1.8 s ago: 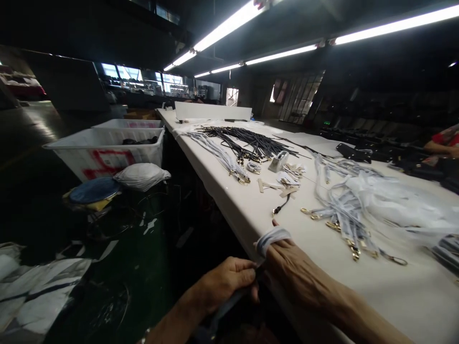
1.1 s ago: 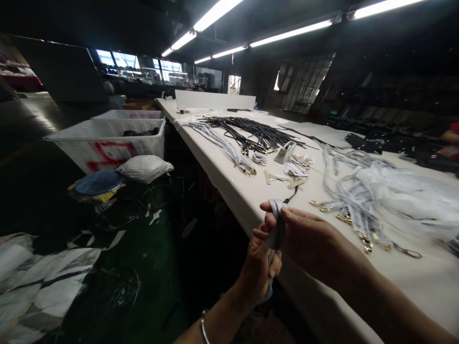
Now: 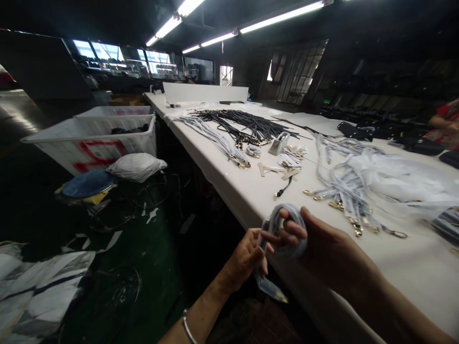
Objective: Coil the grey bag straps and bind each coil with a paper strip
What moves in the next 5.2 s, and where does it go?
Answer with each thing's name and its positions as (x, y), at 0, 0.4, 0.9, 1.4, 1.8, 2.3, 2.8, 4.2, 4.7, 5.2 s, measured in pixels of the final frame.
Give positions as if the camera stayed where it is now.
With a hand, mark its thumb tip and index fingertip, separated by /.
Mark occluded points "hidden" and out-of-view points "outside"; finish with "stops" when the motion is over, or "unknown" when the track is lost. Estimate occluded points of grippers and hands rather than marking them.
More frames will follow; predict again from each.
grey bag strap with gold clasps: (285, 230) (290, 204) (279, 242) (306, 256) (324, 269) (334, 288) (362, 283) (380, 268) (402, 278) (435, 296)
left hand: (263, 246)/(270, 242) (286, 256)/(300, 268) (267, 278)/(269, 264) (293, 284)/(299, 275) (307, 288)/(304, 293) (332, 324)/(338, 303) (350, 314)/(353, 302) (369, 277)/(375, 282) (410, 285)/(386, 282) (441, 308)/(415, 301)

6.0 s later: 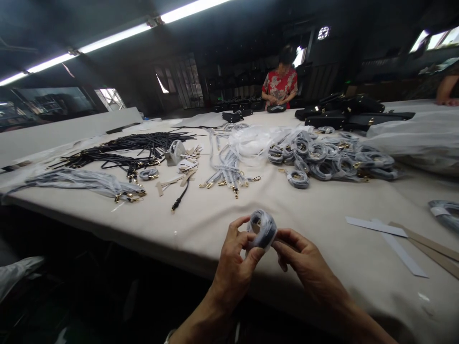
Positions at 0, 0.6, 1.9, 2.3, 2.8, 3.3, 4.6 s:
grey bag strap with gold clasps: (262, 229) (269, 237) (283, 232) (279, 232) (277, 232) (276, 233) (348, 248)
white and brown paper strip: (275, 238) (267, 242) (282, 256) (285, 248) (284, 248) (278, 244) (333, 250)
left hand: (263, 248)/(265, 246) (266, 253)/(271, 251) (283, 249)/(277, 242) (277, 259)/(284, 256) (277, 255)/(280, 247) (278, 255)/(280, 246) (335, 249)/(320, 243)
right hand: (272, 241)/(266, 237) (271, 257)/(263, 242) (293, 264)/(284, 257) (292, 250)/(290, 251) (293, 251)/(283, 253) (287, 244)/(286, 252) (435, 279)/(409, 246)

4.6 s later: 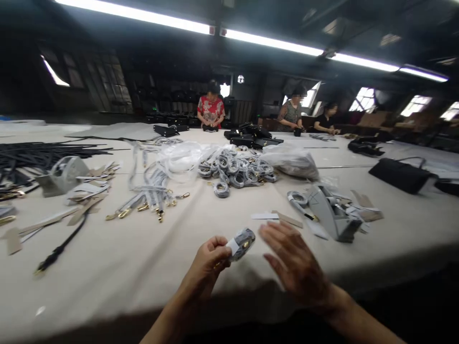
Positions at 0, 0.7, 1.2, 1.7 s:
grey bag strap with gold clasps: (242, 243) (241, 237) (240, 234) (220, 237)
white and brown paper strip: (233, 248) (236, 245) (238, 243) (215, 248)
piece of clear tape: hidden hidden (279, 250) (216, 249)
right hand: (278, 246)/(267, 229) (360, 219)/(359, 221) (283, 256)/(281, 257) (218, 252)/(220, 257)

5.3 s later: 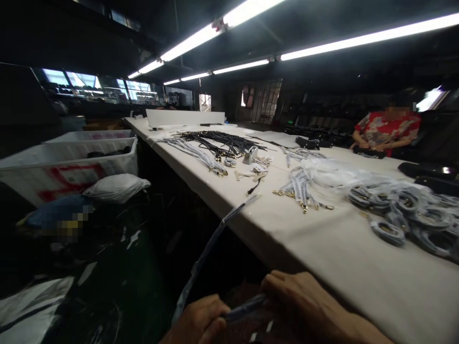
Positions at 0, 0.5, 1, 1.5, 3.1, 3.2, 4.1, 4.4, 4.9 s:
grey bag strap with gold clasps: (242, 309) (290, 286) (289, 263) (299, 266) (281, 240) (289, 227) (277, 250) (280, 219) (275, 208)
right hand: (273, 306)/(269, 305) (309, 287)/(308, 291) (301, 273)/(301, 269) (297, 245)/(291, 259) (293, 237)/(287, 258) (302, 219)/(290, 231) (280, 254)/(287, 269) (286, 200)/(281, 218) (270, 220)/(271, 220)

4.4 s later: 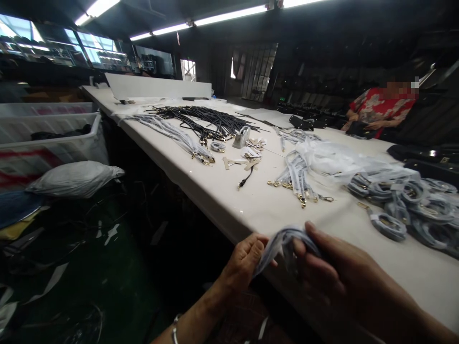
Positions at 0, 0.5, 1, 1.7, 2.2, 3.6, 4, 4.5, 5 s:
grey bag strap with gold clasps: (287, 242) (278, 222) (275, 257) (300, 199) (294, 231) (386, 306) (376, 306) (349, 267) (342, 262)
left hand: (265, 244)/(271, 247) (277, 267)/(279, 263) (265, 243)/(269, 253) (286, 233)/(301, 246) (291, 260)/(284, 263) (376, 312)/(357, 291) (370, 319)/(359, 301) (353, 286)/(368, 285) (338, 273)/(345, 279)
right hand: (301, 221)/(294, 253) (271, 239)/(272, 238) (289, 251)/(289, 283) (296, 211)/(289, 204) (285, 248)/(294, 248) (390, 281)/(390, 339) (387, 293)/(371, 314) (368, 300)/(355, 281) (366, 296)/(354, 281)

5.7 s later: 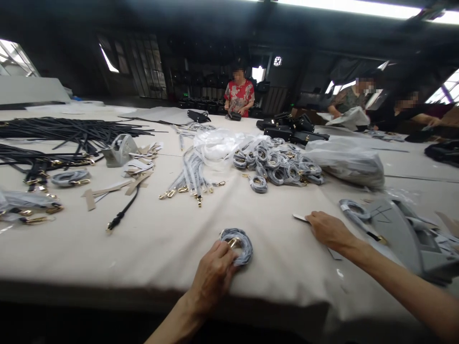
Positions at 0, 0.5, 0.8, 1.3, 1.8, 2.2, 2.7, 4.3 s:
grey bag strap with gold clasps: (236, 247) (219, 238) (216, 242) (226, 254) (230, 249) (227, 247) (228, 246) (286, 255)
white and brown paper strip: (302, 219) (272, 235) (236, 254) (214, 259) (230, 280) (231, 256) (230, 259) (279, 257)
left hand: (233, 260)/(242, 258) (211, 244)/(213, 243) (213, 254)/(214, 249) (224, 273)/(220, 264) (229, 265)/(224, 263) (223, 272)/(232, 268) (227, 267)/(229, 266) (281, 263)/(269, 254)

